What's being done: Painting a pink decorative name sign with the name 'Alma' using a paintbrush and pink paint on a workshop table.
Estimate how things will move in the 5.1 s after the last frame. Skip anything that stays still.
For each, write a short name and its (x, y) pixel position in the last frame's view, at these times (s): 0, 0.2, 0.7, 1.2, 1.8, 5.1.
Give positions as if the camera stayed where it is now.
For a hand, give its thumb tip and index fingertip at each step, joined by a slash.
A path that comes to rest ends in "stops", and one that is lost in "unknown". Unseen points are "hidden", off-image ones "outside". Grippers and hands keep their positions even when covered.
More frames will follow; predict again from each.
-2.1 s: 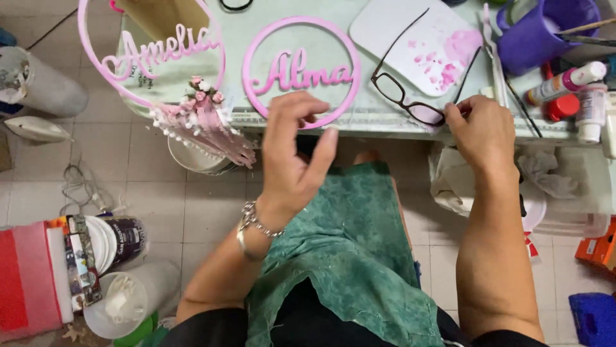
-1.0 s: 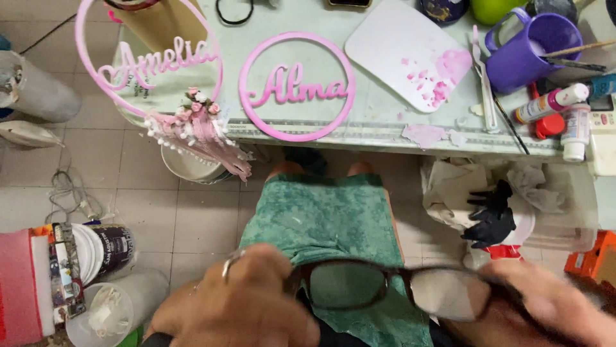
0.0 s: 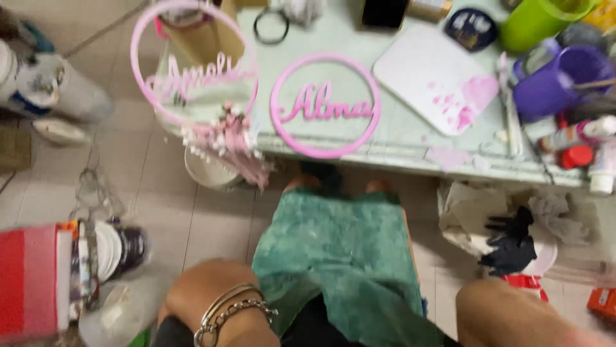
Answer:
pink 'Alma' ring sign: (325, 106) (325, 106) (325, 106) (325, 106) (338, 117) (343, 121)
crumpled white paper towel: (300, 10) (300, 10) (300, 10) (300, 10) (300, 10) (379, 183)
left hand: (283, 329)/(252, 297) (307, 293)/(279, 260) (314, 215)/(310, 199) (324, 185)/(314, 163) (335, 165)/(340, 156) (391, 170)/(392, 152)

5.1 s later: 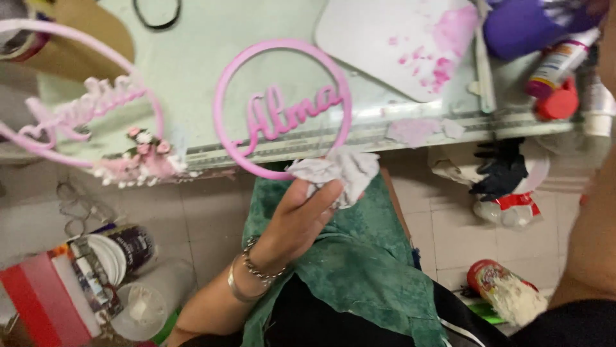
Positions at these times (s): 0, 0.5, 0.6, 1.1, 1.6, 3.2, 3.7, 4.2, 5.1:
crumpled white paper towel: (339, 173) (344, 177) (348, 171) (353, 155) (349, 162) (301, 169) (299, 175) (292, 169) (301, 188)
wooden-handled paintbrush: (603, 0) (603, 0) (585, 32) (524, 137) (474, 223) (403, 185) (405, 192) (405, 181) (380, 205)
left hand: (337, 184)/(339, 151) (347, 187)/(352, 155) (356, 183)/(358, 154) (349, 166)/(369, 157) (335, 173)/(338, 164) (283, 156)/(282, 139) (280, 162)/(278, 146) (274, 157)/(271, 139) (272, 178)/(278, 168)

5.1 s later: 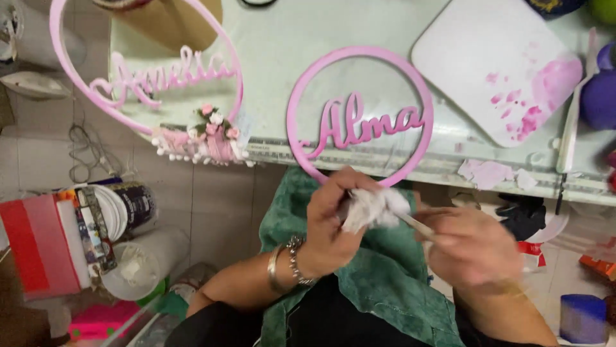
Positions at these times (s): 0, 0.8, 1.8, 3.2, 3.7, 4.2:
crumpled white paper towel: (373, 208) (339, 213) (389, 191) hidden hidden hidden
wooden-handled paintbrush: (452, 246) outside (562, 262) (584, 241) (578, 241) (582, 221)
left hand: (375, 202)/(381, 192) (308, 180)/(350, 199) (386, 192)/(392, 171) (380, 4)/(371, 2) unknown
right hand: (470, 275)/(434, 246) outside/(584, 247) (492, 230)/(483, 217) (556, 222)/(544, 216) (542, 215)/(542, 213) (525, 187)/(524, 184)

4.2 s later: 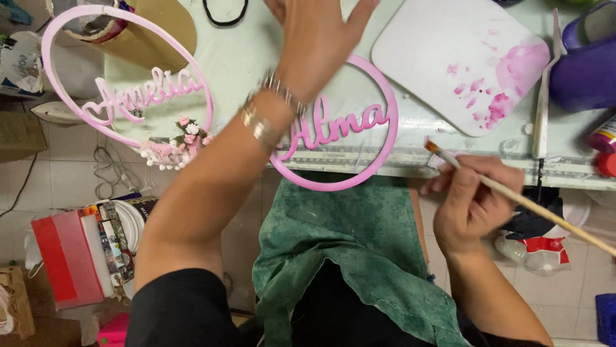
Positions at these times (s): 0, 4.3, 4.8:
wooden-handled paintbrush: (522, 200) (530, 101) (532, 99)
right hand: (467, 170)/(468, 168) (492, 121)/(472, 141) (493, 121)/(475, 140)

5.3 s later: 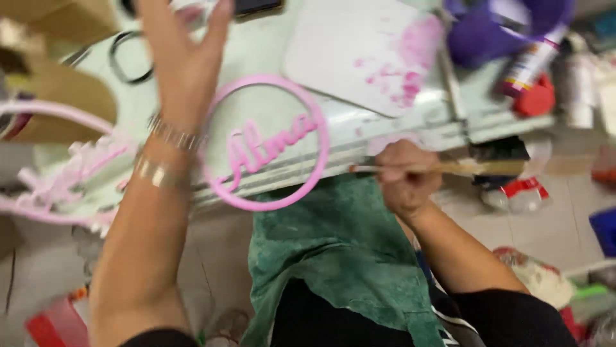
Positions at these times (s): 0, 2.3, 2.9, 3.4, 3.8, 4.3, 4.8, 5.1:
wooden-handled paintbrush: (452, 168) (179, 279) (205, 238) (202, 215) (263, 190) (431, 118) (368, 111) (364, 110)
white plastic jar: hidden hidden (344, 89) (344, 89) (344, 89) (344, 89) (348, 120) (319, 195)
black jar lid: hidden hidden (347, 78) (347, 78) (347, 78) (347, 78) (351, 105) (316, 186)
left hand: (233, 10)/outside (210, 266)/(223, 243) (214, 220)/(232, 209) (202, 205)/(234, 193) (246, 165)/(279, 143) (358, 123)/(312, 54) (368, 136)/(328, 76) (339, 216)/(300, 152)

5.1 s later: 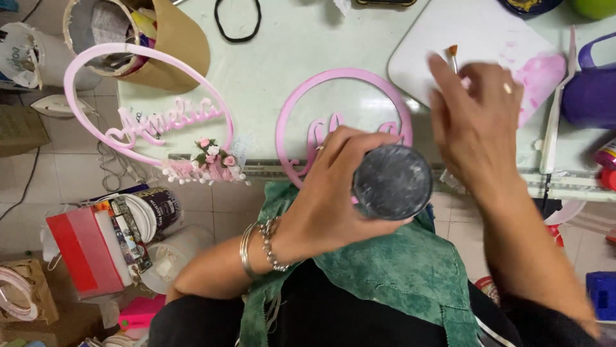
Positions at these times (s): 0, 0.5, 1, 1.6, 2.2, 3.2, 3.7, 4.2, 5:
white plastic jar: (380, 188) (343, 181) (377, 183) (392, 216) (395, 224) (434, 223) (440, 235) (458, 208) (451, 176)
black jar lid: (392, 181) (344, 174) (372, 175) (396, 215) (408, 222) (444, 228) (445, 242) (469, 206) (357, 63)
left hand: (408, 221)/(391, 138) (362, 210)/(338, 139) (391, 213)/(363, 129) (419, 244)/(442, 189) (435, 241)/(443, 190) (465, 271)/(487, 209) (460, 283)/(501, 225) (506, 224)/(507, 177) (334, 44)/(360, 39)
right hand: (436, 89)/(435, 60) (378, 30)/outside (371, 224)/(351, 131) (367, 242)/(372, 170) (392, 225)/(389, 171) (422, 139)/(407, 123) (407, 135)/(394, 127) (450, 161)/(425, 153) (420, 191)/(501, 160)

